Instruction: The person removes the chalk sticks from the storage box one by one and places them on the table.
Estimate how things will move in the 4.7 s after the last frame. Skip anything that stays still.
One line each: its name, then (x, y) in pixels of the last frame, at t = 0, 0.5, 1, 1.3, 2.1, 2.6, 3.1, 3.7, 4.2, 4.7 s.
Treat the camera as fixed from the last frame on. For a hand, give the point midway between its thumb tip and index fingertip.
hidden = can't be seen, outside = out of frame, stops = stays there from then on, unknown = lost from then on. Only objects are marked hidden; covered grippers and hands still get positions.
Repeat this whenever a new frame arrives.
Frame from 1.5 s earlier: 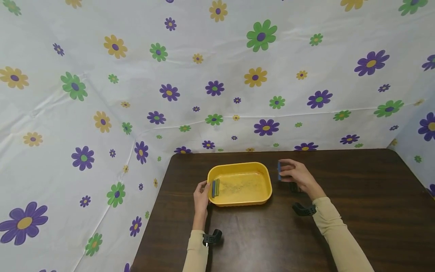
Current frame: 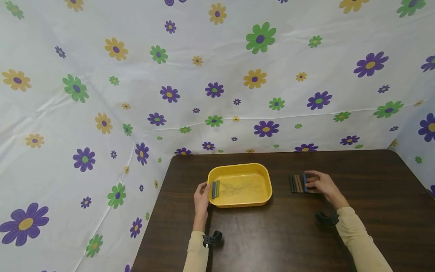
right hand: (308, 180) (306, 180) (308, 177) (305, 175) (289, 166) (274, 165) (261, 168) (250, 171) (242, 174) (233, 179)

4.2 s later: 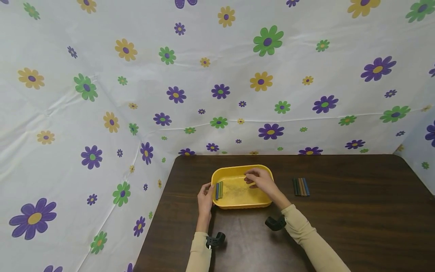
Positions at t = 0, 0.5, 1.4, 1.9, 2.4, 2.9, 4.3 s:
right hand: (246, 176) (237, 180) (226, 185) (221, 186) (219, 186) (217, 186) (216, 184)

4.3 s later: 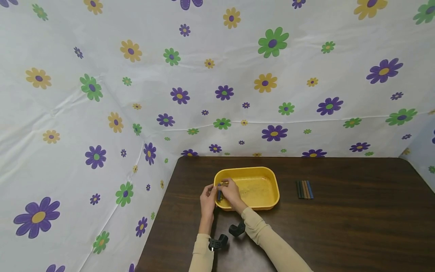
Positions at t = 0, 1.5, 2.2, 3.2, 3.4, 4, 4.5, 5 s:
blue chalk stick: (220, 193) (225, 190) (247, 182) (269, 180) (273, 179) (287, 180) (298, 182) (310, 188)
right hand: (219, 185) (223, 185) (245, 177) (267, 172) (272, 171) (287, 172) (298, 174) (310, 179)

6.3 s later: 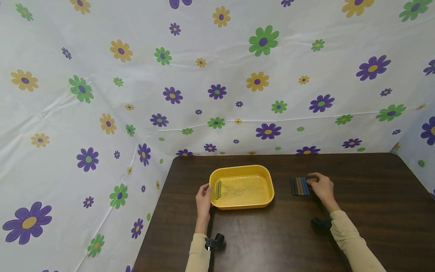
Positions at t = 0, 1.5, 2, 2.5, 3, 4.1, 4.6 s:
right hand: (311, 180) (294, 167) (281, 169) (271, 171) (258, 175) (239, 181) (232, 184)

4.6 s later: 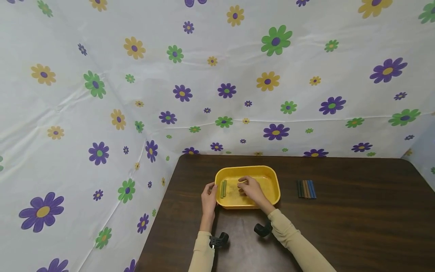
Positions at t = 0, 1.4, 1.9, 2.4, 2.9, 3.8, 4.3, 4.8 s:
olive green chalk stick: (225, 189) (225, 189) (225, 189) (224, 188) (224, 186) (230, 180) (246, 174) (255, 172)
right hand: (239, 184) (227, 186) (225, 186) (222, 186) (223, 185) (229, 179) (245, 171) (255, 169)

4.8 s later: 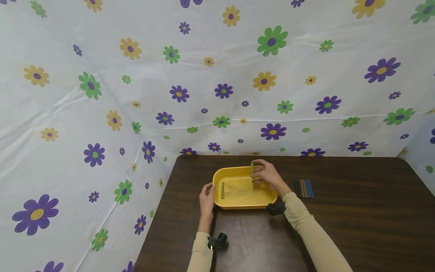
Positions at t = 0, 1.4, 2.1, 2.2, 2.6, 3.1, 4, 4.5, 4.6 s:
olive green chalk stick: (252, 172) (277, 172) (296, 174) (300, 174) (310, 179) (314, 187) stops
right hand: (252, 169) (279, 169) (299, 170) (303, 171) (313, 176) (317, 183) (319, 182) (316, 176) (313, 175)

